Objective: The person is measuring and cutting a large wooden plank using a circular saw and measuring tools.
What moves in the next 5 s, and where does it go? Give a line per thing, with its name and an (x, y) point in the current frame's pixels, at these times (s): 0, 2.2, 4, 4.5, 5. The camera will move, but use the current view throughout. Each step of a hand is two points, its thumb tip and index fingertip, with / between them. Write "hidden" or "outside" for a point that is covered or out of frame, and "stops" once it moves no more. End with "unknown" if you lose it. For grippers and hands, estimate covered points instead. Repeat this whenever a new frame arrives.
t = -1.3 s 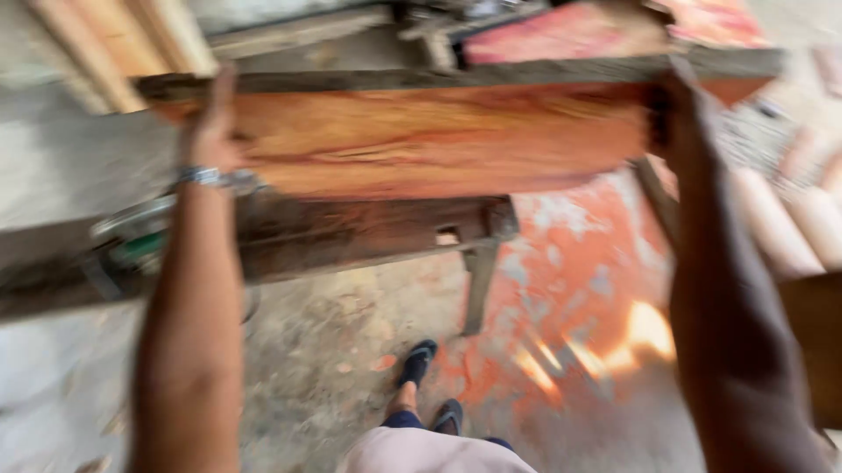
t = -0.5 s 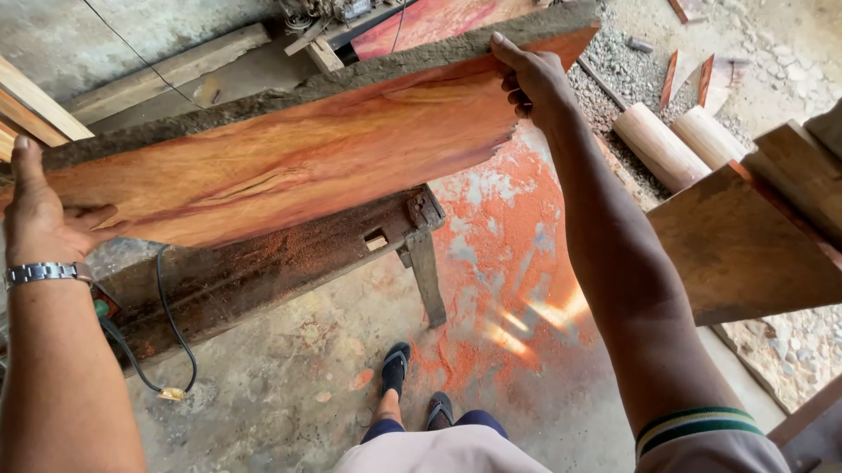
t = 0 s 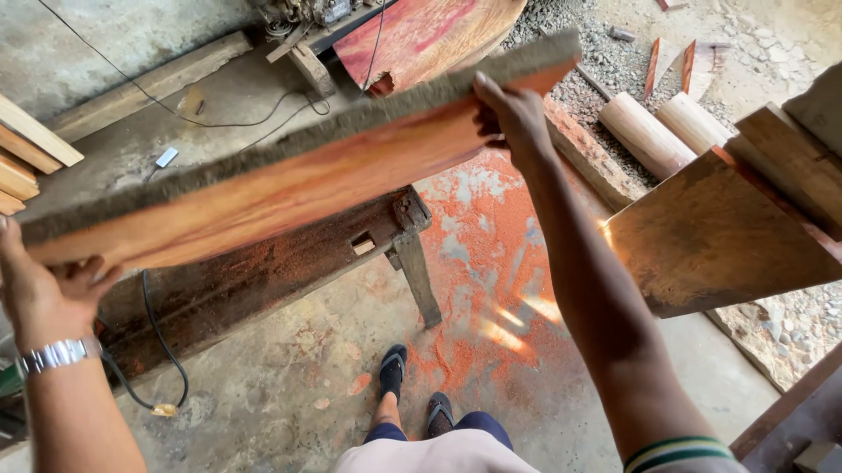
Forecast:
large weathered wooden slab: (289, 184) (374, 244) (382, 234) stops
right hand: (482, 81)/(479, 105) (523, 282)/(520, 295) outside outside outside

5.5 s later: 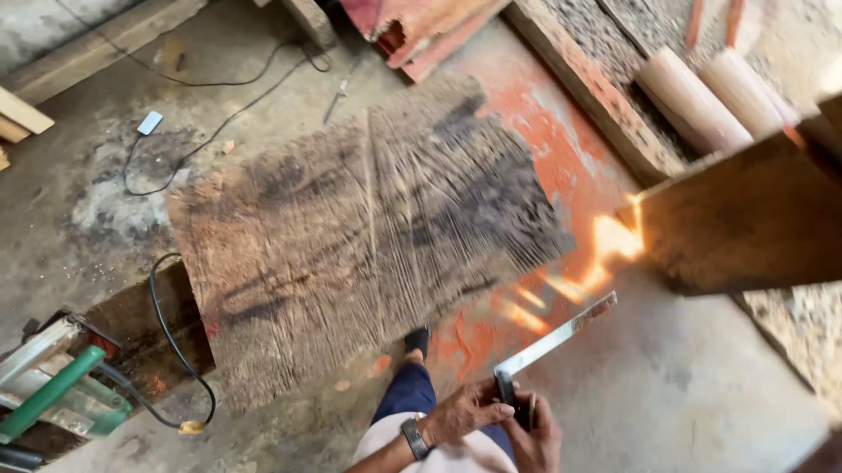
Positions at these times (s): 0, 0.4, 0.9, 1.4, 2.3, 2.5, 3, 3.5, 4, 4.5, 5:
metal try square with black handle: (539, 347) (504, 270) (448, 115) (448, 77) (451, 87) (446, 81) (437, 49) (431, 39) (432, 43) (437, 46) (437, 53)
pale wooden pencil: hidden hidden (494, 232) (507, 180) (565, 201) (562, 165) (458, 88) (450, 78) (457, 104) (456, 99) (475, 132)
left hand: (506, 409)/(518, 392) (466, 315)/(476, 307) (408, 143)/(411, 133) (416, 95)/(416, 83) (409, 104)/(411, 89) (408, 101)/(408, 86) (442, 117)/(414, 86) (442, 113)/(414, 85) (440, 116)/(414, 85) (439, 115)/(413, 84) (435, 114)/(408, 82)
right hand: (504, 409)/(517, 401) (550, 339)/(571, 324) (489, 242)/(489, 237) (496, 189)/(505, 187) (563, 197)/(548, 206) (564, 167)/(550, 174) (457, 98)/(456, 95) (451, 88)/(450, 88) (460, 113)/(462, 124) (452, 105)/(455, 113) (477, 148)/(475, 139)

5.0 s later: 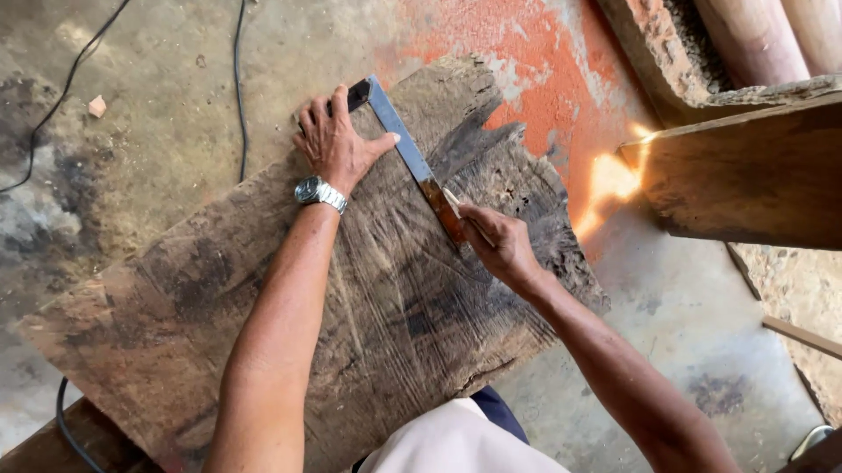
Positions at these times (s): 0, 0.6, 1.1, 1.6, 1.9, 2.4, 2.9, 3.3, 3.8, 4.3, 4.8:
metal try square with black handle: (409, 152) (406, 148) (404, 151) (397, 155) (446, 267) (497, 318) (500, 293) (500, 289) (500, 286) stops
pale wooden pencil: (468, 218) (489, 223) (469, 214) (583, 305) (540, 383) hidden hidden hidden hidden hidden hidden
left hand: (393, 141)/(342, 88) (389, 139)/(340, 85) (388, 140)/(339, 86) (359, 126)/(326, 104) (439, 344)/(427, 341) (522, 405)/(519, 389) (480, 255)/(462, 223) (483, 249)/(466, 216) stops
right hand: (467, 224)/(464, 208) (486, 224)/(487, 233) (467, 221)/(463, 206) (560, 313)/(556, 287) (532, 378)/(514, 368) (521, 356)/(515, 350) (529, 329)/(526, 327) stops

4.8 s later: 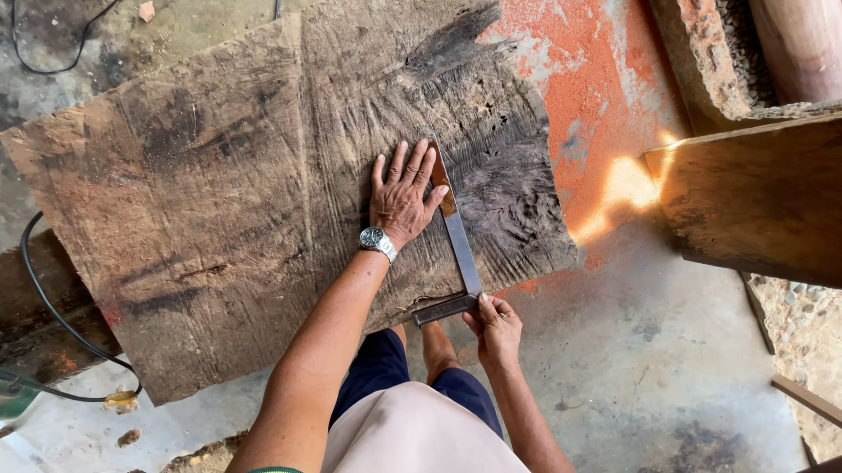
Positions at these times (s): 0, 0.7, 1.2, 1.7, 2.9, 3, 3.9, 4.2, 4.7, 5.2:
metal try square with black handle: (458, 236) (456, 237) (456, 235) (454, 235) (455, 230) (457, 221) (443, 238) (434, 238) outside outside
pale wooden pencil: hidden hidden hidden hidden (481, 262) (498, 274) hidden hidden hidden hidden
left hand: (443, 188)/(432, 147) (443, 187)/(429, 146) (447, 191)/(431, 145) (452, 230)/(427, 141) (455, 219)/(429, 128) (455, 210)/(430, 121) (437, 221)/(409, 137) (423, 220)/(389, 145) (331, 332)/(317, 312) (308, 366)/(305, 360)
right hand: (485, 297)/(482, 300) (485, 297)/(482, 299) (482, 295)/(480, 298) (477, 291)/(475, 294) (489, 283)/(494, 284) (505, 290)/(504, 286) (480, 278)/(482, 289) (451, 282)/(445, 282) outside outside

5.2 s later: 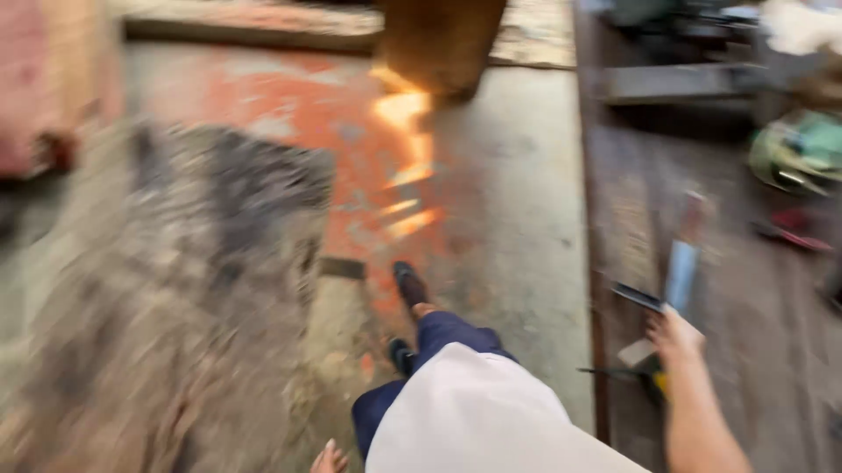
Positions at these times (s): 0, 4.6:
left hand: (339, 431)/(342, 436) outside
right hand: (663, 301)/(662, 312) outside

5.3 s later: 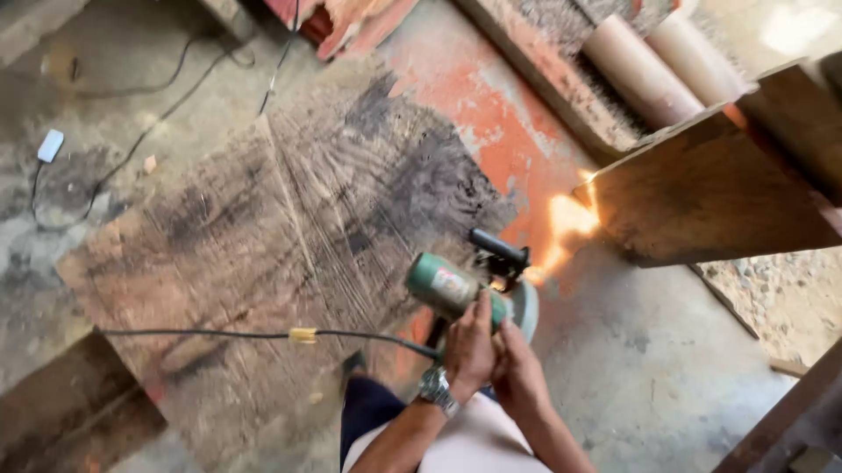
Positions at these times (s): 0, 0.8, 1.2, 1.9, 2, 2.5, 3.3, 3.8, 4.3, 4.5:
green circular saw: (480, 292) (512, 347) (497, 344) (485, 308) (481, 305) (481, 306) (479, 301) stops
left hand: (493, 315)/(480, 283) (518, 374)/(516, 361) (589, 369)/(590, 363) (516, 304)/(515, 277) (504, 299)/(507, 258) (508, 303)/(501, 259) (509, 300)/(500, 257) (507, 297)/(498, 256) stops
right hand: (502, 322)/(482, 310) (530, 363)/(524, 359) (529, 396)/(535, 362) (487, 349)/(494, 331) (486, 346)/(491, 333) (489, 347)/(494, 336) (485, 344)/(491, 332) stops

